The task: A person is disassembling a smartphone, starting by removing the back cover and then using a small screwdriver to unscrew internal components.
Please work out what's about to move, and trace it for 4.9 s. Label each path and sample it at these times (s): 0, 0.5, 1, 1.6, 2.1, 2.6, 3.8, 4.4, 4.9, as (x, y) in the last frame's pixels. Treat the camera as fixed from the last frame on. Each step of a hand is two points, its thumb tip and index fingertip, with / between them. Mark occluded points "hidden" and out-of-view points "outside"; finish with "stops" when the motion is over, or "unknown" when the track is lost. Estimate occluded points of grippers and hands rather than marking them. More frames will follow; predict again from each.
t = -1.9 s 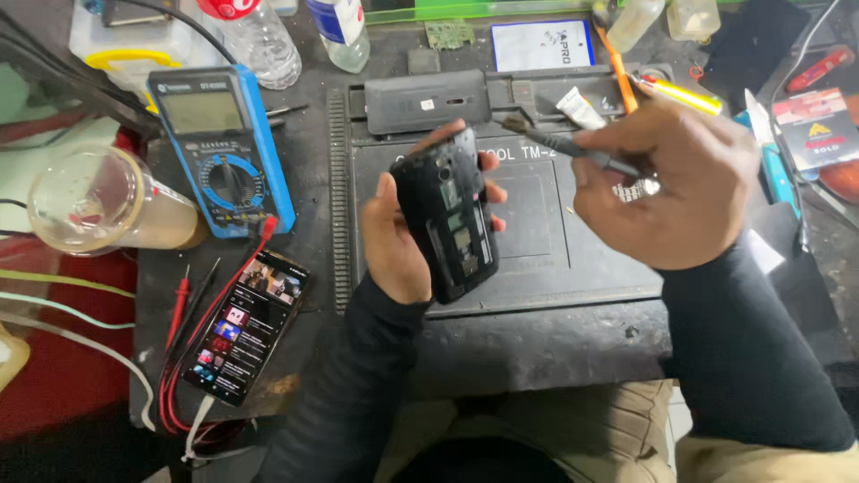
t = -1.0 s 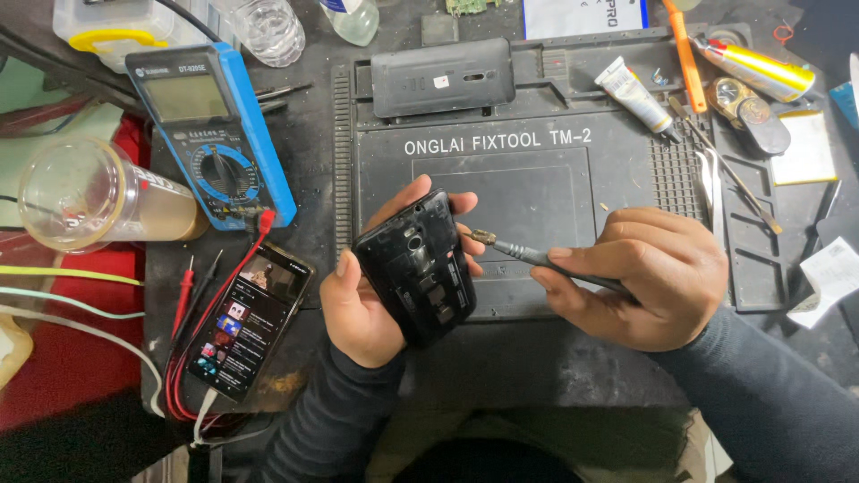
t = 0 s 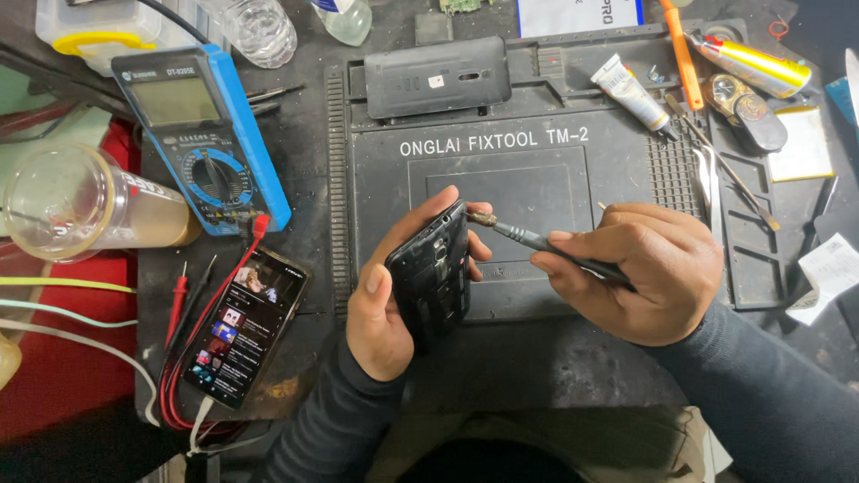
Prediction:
black smartphone without back cover: (429, 275) (429, 276) (429, 277) (433, 278) (437, 278) (437, 277) (432, 233) (443, 240) (446, 240)
small gray screwdriver: (548, 246) (550, 247) (550, 247) (549, 248) (548, 249) (548, 248) (512, 185) (540, 194) (538, 195)
left hand: (383, 267)/(453, 196) (382, 266)/(454, 196) (384, 267)/(454, 196) (395, 271)/(459, 199) (398, 269)/(462, 197) (396, 269)/(463, 197) (395, 234)/(436, 158) (420, 248)/(455, 170) (423, 248)/(458, 169)
right hand: (539, 259)/(563, 242) (540, 259)/(566, 242) (538, 260)/(564, 243) (541, 263)/(566, 249) (540, 263)/(566, 252) (540, 265)/(565, 253) (504, 183)/(520, 209) (496, 222)/(528, 172) (510, 203)/(528, 195)

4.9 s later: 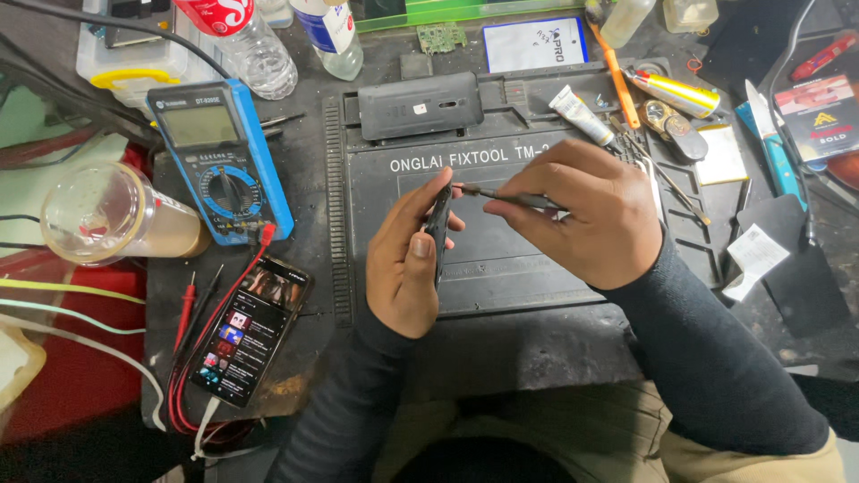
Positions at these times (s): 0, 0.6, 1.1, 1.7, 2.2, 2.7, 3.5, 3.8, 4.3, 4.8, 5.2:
black smartphone without back cover: (438, 231) (438, 235) (427, 236) (426, 241) (416, 246) (350, 230) (361, 195) (339, 183) (359, 183) (385, 195) (448, 229)
small gray screwdriver: (510, 197) (512, 199) (513, 190) (501, 198) (497, 193) (511, 219) (509, 220) (509, 220) (509, 220) (539, 179) (527, 183)
left hand: (420, 235)/(445, 176) (421, 236)/(446, 176) (400, 229)/(427, 168) (388, 224)/(424, 173) (375, 220)/(416, 171) (277, 205)/(318, 153) (270, 160)/(322, 110) (252, 149)/(301, 106) (279, 141)/(334, 100) (329, 174)/(373, 114) (422, 175)/(437, 173)
right hand: (487, 202)/(502, 194) (486, 214)/(503, 184) (504, 201)/(504, 178) (493, 195)/(487, 188) (500, 194)/(503, 189) (498, 228)/(489, 205) (437, 123)/(439, 129) (399, 85)/(400, 88) (415, 99)/(448, 101) (533, 184)/(534, 170) (543, 177)/(522, 172)

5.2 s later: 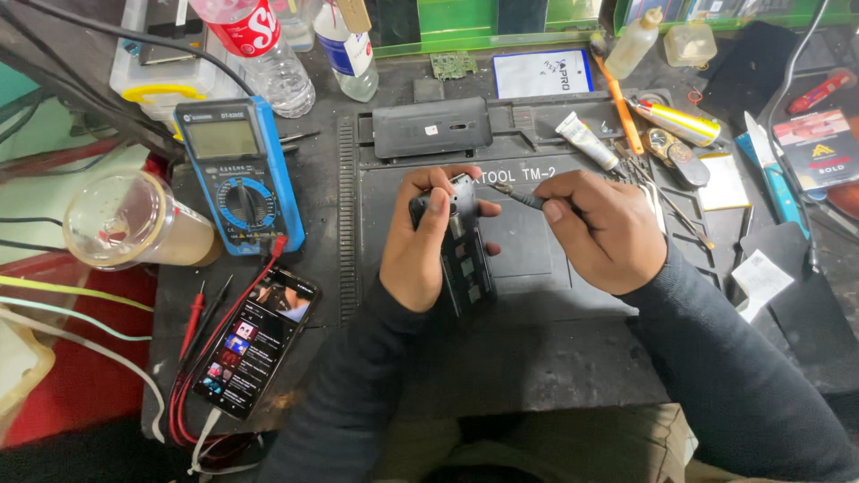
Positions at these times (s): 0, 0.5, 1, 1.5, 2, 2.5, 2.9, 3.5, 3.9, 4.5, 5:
black smartphone without back cover: (459, 246) (476, 260) (468, 250) (457, 250) (463, 249) (434, 243) (448, 233) (457, 236) stops
small gray screwdriver: (537, 203) (531, 220) (529, 231) (531, 257) (524, 226) (542, 209) (515, 256) stops
left hand: (435, 193)/(449, 191) (460, 202)/(479, 205) (477, 218)/(485, 214) (489, 244)/(490, 239) (470, 216)/(472, 213) (369, 214)/(407, 161) (404, 201)/(435, 156) (417, 203)/(452, 163) (425, 202)/(458, 165) (433, 214)/(471, 174) (433, 212)/(471, 183)
right hand: (552, 197)/(532, 193) (552, 205)/(528, 215) (553, 215)/(527, 236) (539, 237)/(528, 278) (539, 226)/(529, 224) (554, 210)/(548, 201) (508, 263)/(526, 249) (509, 267)/(528, 252) (509, 263)/(527, 253) (518, 242)/(511, 250) (500, 251)/(500, 248)

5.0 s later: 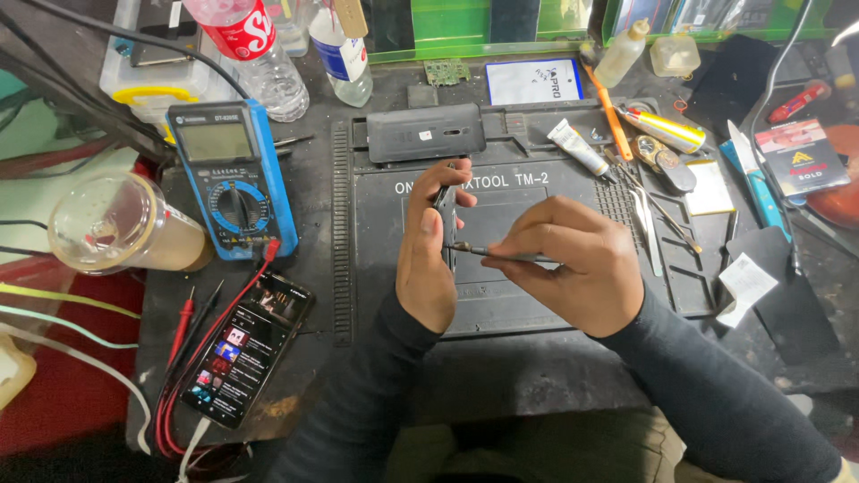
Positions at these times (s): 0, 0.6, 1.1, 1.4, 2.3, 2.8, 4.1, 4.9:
black smartphone without back cover: (447, 231) (445, 224) (443, 220) (441, 223) (448, 224) (416, 233) (382, 219) (428, 224)
small gray screwdriver: (506, 254) (498, 253) (501, 250) (495, 253) (505, 253) (518, 231) (439, 99) (516, 230)
left hand: (425, 212)/(463, 184) (424, 211)/(459, 184) (427, 213)/(461, 189) (422, 210)/(458, 193) (427, 212)/(461, 190) (369, 197)/(408, 171) (296, 187)/(346, 154) (372, 201)/(427, 151)
right hand: (492, 252)/(492, 249) (502, 244)/(495, 249) (496, 250)/(493, 247) (493, 253)/(490, 248) (501, 258)/(498, 248) (514, 227)/(503, 221) (426, 116)/(438, 92) (516, 235)/(511, 221)

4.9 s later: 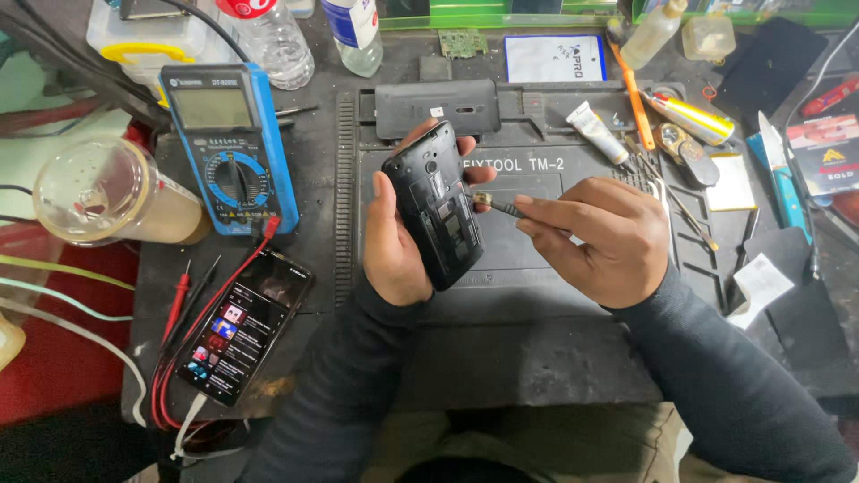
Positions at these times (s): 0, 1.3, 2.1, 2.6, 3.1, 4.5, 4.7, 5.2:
black smartphone without back cover: (435, 204) (444, 210) (448, 211) (452, 201) (467, 186) (445, 190) stops
small gray screwdriver: (526, 215) (517, 221) (523, 225) (520, 221) (524, 215) (507, 216) (511, 217) (516, 215)
left hand: (376, 177)/(437, 125) (395, 181)/(455, 134) (400, 185)/(459, 134) (423, 194)/(463, 137) (455, 214)/(471, 148) (420, 204)/(447, 140) (420, 201)/(448, 140) (412, 198)/(446, 141)
right hand: (526, 220)/(522, 204) (515, 227)/(513, 210) (523, 228)/(520, 213) (519, 226)/(515, 214) (509, 209)/(515, 209) (506, 206)/(500, 203) (496, 218)/(499, 197) (499, 209)/(502, 192)

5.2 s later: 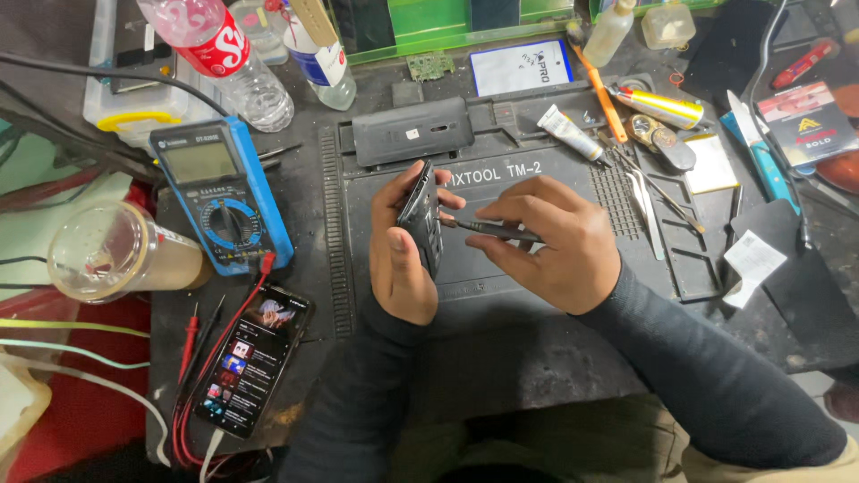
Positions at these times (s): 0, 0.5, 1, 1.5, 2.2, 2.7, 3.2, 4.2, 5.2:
black smartphone without back cover: (421, 220) (424, 220) (420, 220) (421, 220) (370, 234) (364, 231) (365, 215) (392, 221) (419, 221)
small gray screwdriver: (494, 231) (493, 229) (495, 231) (497, 230) (477, 164) (402, 110) (455, 133) (484, 225) (488, 218)
left hand: (390, 230)/(420, 170) (390, 228)/(419, 168) (387, 227)/(417, 168) (386, 224)/(418, 165) (284, 216)/(317, 175) (276, 220)/(313, 177) (299, 210)/(350, 157) (458, 218)/(396, 166) (462, 214)/(421, 172)
right hand: (477, 227)/(478, 211) (481, 230)/(484, 212) (475, 233)/(478, 212) (486, 228)/(482, 221) (470, 169)/(467, 153) (404, 116)/(413, 115) (451, 140)/(440, 123) (482, 223)/(479, 219) (488, 205)/(480, 222)

